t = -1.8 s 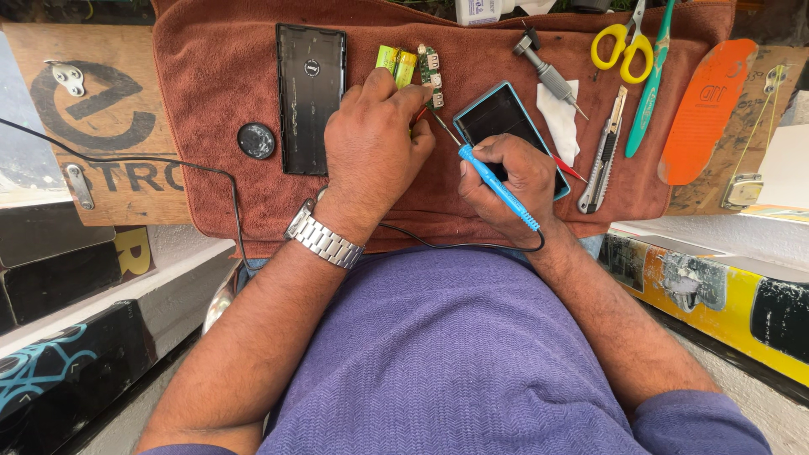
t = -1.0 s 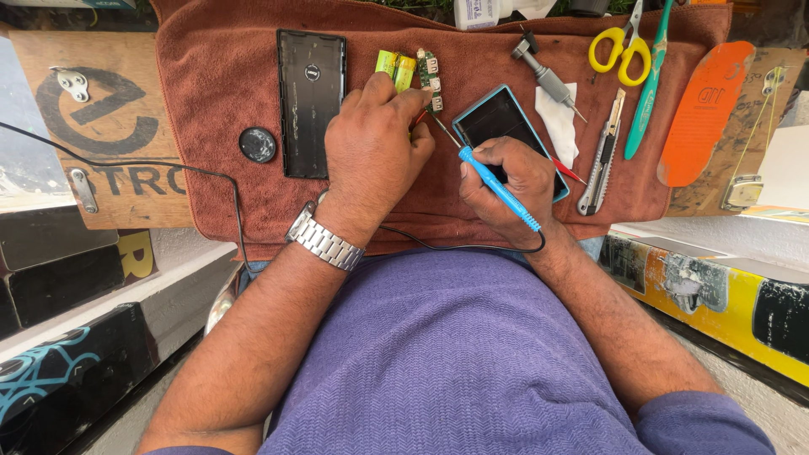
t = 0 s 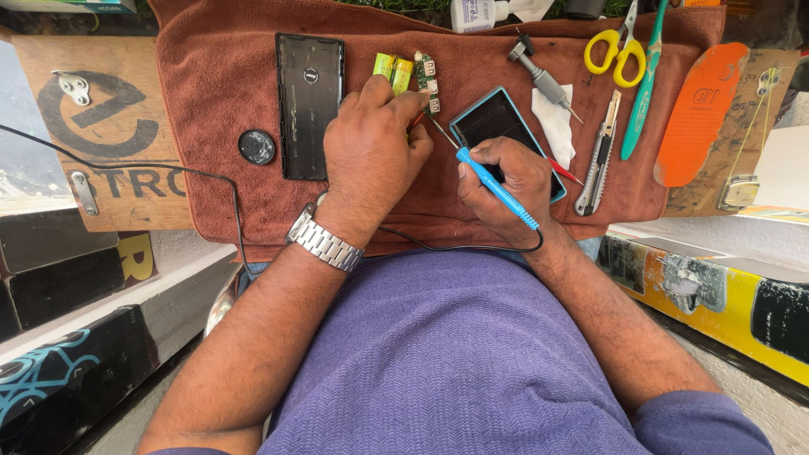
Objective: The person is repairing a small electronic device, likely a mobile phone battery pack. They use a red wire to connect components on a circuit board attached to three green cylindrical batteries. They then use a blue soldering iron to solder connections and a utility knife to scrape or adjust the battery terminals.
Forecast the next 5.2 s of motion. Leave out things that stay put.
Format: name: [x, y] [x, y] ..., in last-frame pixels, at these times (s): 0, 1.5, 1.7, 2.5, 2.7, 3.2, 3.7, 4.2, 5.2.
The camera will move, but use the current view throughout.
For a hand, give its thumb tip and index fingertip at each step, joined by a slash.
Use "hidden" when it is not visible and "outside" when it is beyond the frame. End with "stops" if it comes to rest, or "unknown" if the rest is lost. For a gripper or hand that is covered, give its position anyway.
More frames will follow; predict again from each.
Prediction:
blue soldering iron: [489, 182] [493, 187] [492, 186] [516, 197] [555, 198] [593, 203] [578, 207] [586, 207] [529, 206]
green battery pack with circuit board: [391, 77] [394, 85] [392, 85] [384, 119] [384, 119] [391, 108] [394, 110] [422, 169] [459, 189]
left hand: [416, 128]/[420, 98] [422, 130]/[429, 106] [424, 131]/[429, 105] [348, 147]/[354, 105] [342, 174]/[367, 115] [378, 179]/[408, 160] [388, 166]/[419, 84] [423, 207]/[440, 102] [466, 224]/[463, 155]
right hand: [464, 165]/[476, 160] [465, 169]/[476, 163] [467, 169]/[478, 164] [492, 179]/[520, 165] [530, 180]/[571, 172] [570, 182]/[607, 181] [557, 190]/[586, 182] [571, 200]/[566, 181] [465, 223]/[517, 182]

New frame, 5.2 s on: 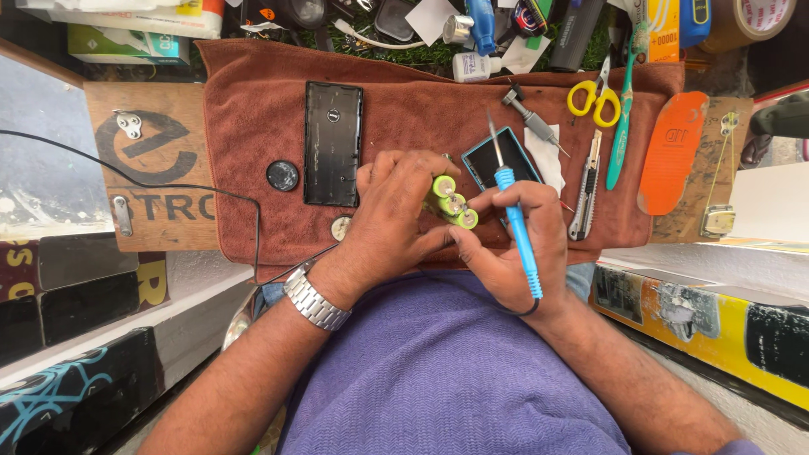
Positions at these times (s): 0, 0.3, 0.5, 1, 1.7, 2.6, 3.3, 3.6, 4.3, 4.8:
blue soldering iron: [516, 217] [520, 231] [516, 229] [512, 227] [567, 263] [522, 316] [514, 315] [521, 320] [505, 328] [575, 311]
green battery pack with circuit board: [454, 203] [451, 214] [446, 214] [441, 216] [429, 213] [432, 217] stops
left hand: [461, 237]/[457, 174] [439, 229]/[446, 198] [441, 236]/[445, 207] [449, 235]/[449, 208] [457, 230]/[448, 203] [458, 232]/[452, 208] [456, 232]/[451, 207] [454, 231]/[451, 209] [455, 230]/[453, 208] [459, 236]/[457, 205]
right hand: [460, 235]/[504, 196] [466, 236]/[510, 209] [464, 235]/[504, 209] [462, 235]/[499, 207] [558, 271]/[574, 238] [496, 299]/[515, 280] [491, 296]/[505, 283] [493, 304]/[504, 287] [483, 307]/[486, 289] [548, 283]/[579, 269]

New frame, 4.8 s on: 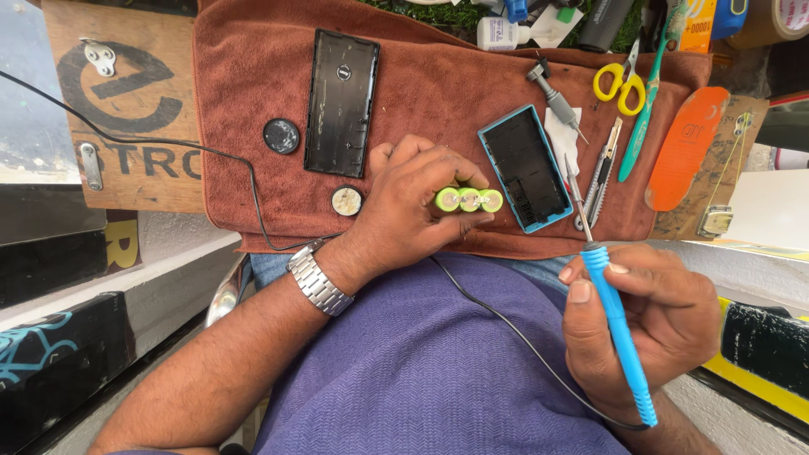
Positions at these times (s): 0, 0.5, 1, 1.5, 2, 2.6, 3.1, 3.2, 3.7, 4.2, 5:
blue soldering iron: [612, 310] [625, 312] [630, 285] [604, 271] [593, 284] [682, 322] [712, 340] [705, 330] [618, 282] [603, 282] [611, 297]
green battery pack with circuit board: [469, 200] [462, 163] [465, 164] [448, 157] [438, 143] [456, 137] stops
green spool of solder wire: hidden hidden hidden hidden hidden hidden outside [715, 42] [510, 252] [518, 256] [518, 262]
left hand: [483, 220]/[486, 185] [489, 184]/[489, 136] [485, 193]/[483, 101] [487, 180]/[460, 116] [475, 99]/[436, 57] [620, 56]/[597, 5] outside [659, 87]/[704, 8] [499, 268]/[523, 214] [505, 280]/[521, 233] [501, 280]/[518, 205]
right hand: [583, 278]/[621, 265] [599, 283]/[637, 272] [613, 283]/[624, 252] [560, 259]/[588, 237] [547, 277]/[578, 250] [616, 295]/[685, 291] [628, 310]/[728, 317] [622, 307]/[719, 308] [522, 290]/[608, 261] [510, 286]/[594, 262] [520, 299]/[604, 273]

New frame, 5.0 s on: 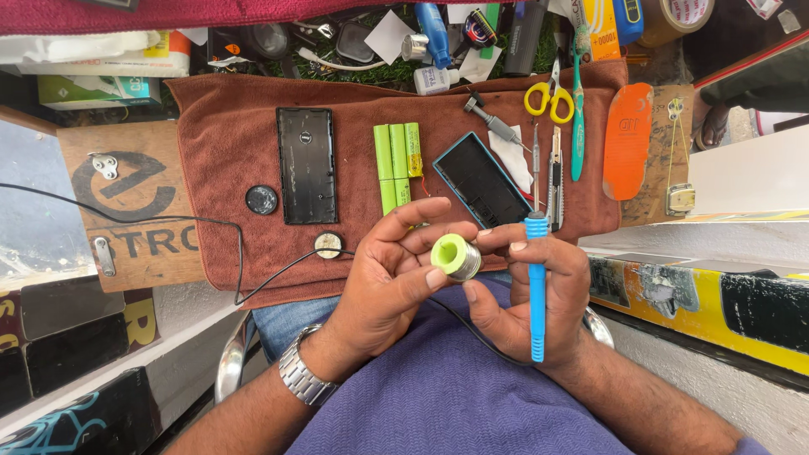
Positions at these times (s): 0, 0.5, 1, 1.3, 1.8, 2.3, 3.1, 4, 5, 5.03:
blue soldering iron: [537, 268] [527, 277] [521, 267] [514, 270] [542, 251] [537, 239] [507, 199] [474, 155] [495, 177] [497, 177]
green battery pack with circuit board: [397, 167] [397, 167] [397, 167] [397, 167] [397, 167] [397, 167] [397, 167] [408, 199] [420, 179] [420, 179]
green spool of solder wire: [455, 257] [447, 258] [451, 259] [434, 247] [376, 196] [374, 187] [361, 166] [368, 159] [386, 174] [386, 174]
left hand: [442, 275]/[446, 210] [455, 280]/[455, 238] [461, 282]/[462, 237] [438, 275]/[445, 226] [388, 216]/[370, 180] [382, 204]/[369, 184] [371, 170]/[346, 145] [357, 153]/[340, 133] [398, 193]/[353, 129] [399, 195]/[354, 130]
right hand: [469, 290]/[522, 248] [467, 285]/[509, 260] [467, 286]/[502, 252] [471, 281]/[497, 256] [536, 249]/[537, 223] [536, 232]/[532, 225] [465, 213]/[486, 187] [426, 188]/[458, 145] [436, 196]/[477, 170] [437, 196]/[479, 171]

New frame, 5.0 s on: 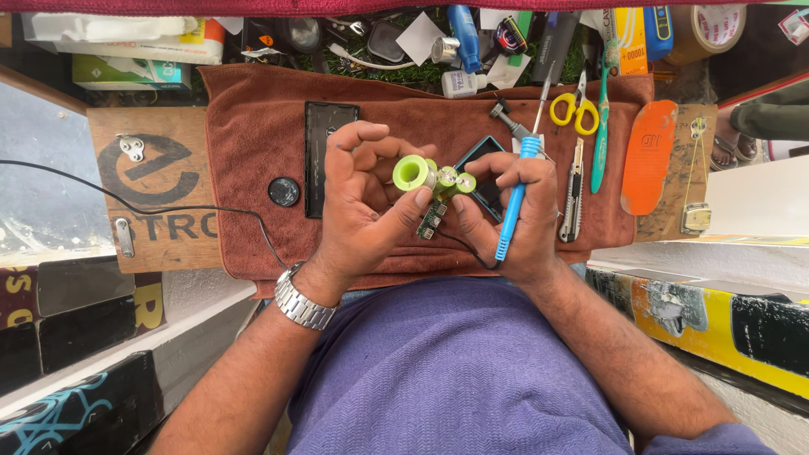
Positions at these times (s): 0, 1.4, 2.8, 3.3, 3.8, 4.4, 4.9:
blue soldering iron: [521, 185] [535, 207] [523, 266] [524, 267] [526, 265] stops
green spool of solder wire: [413, 174] [414, 190] stops
left hand: [424, 195]/[385, 129] [436, 196]/[428, 173] [437, 200]/[427, 178] [439, 200]/[430, 173] stops
right hand: [459, 199]/[504, 177] [524, 212]/[546, 187] [503, 255]/[506, 237] [502, 257]/[500, 243] [504, 254]/[503, 241] stops

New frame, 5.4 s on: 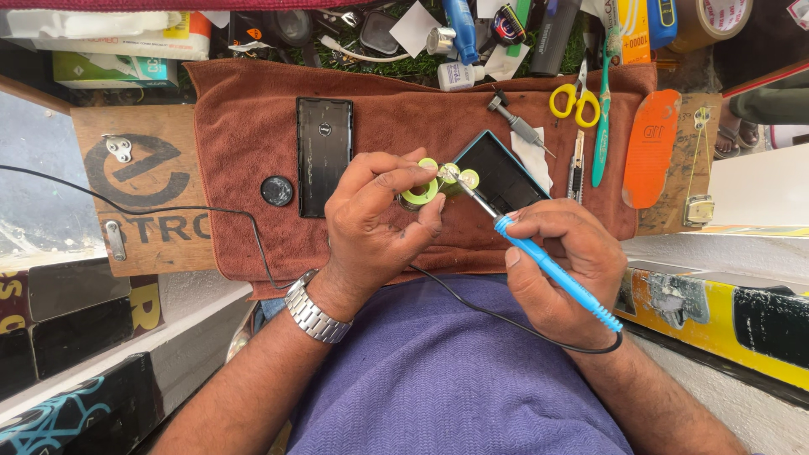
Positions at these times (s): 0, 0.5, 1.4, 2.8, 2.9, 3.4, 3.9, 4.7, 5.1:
left hand: [442, 197]/[432, 171] [440, 196]/[431, 170] [439, 196]/[430, 171] [439, 196]/[430, 170] [439, 195]/[430, 169] [437, 196]/[428, 170] [437, 197]/[427, 170] [432, 193]/[423, 168] [425, 188]/[419, 164]

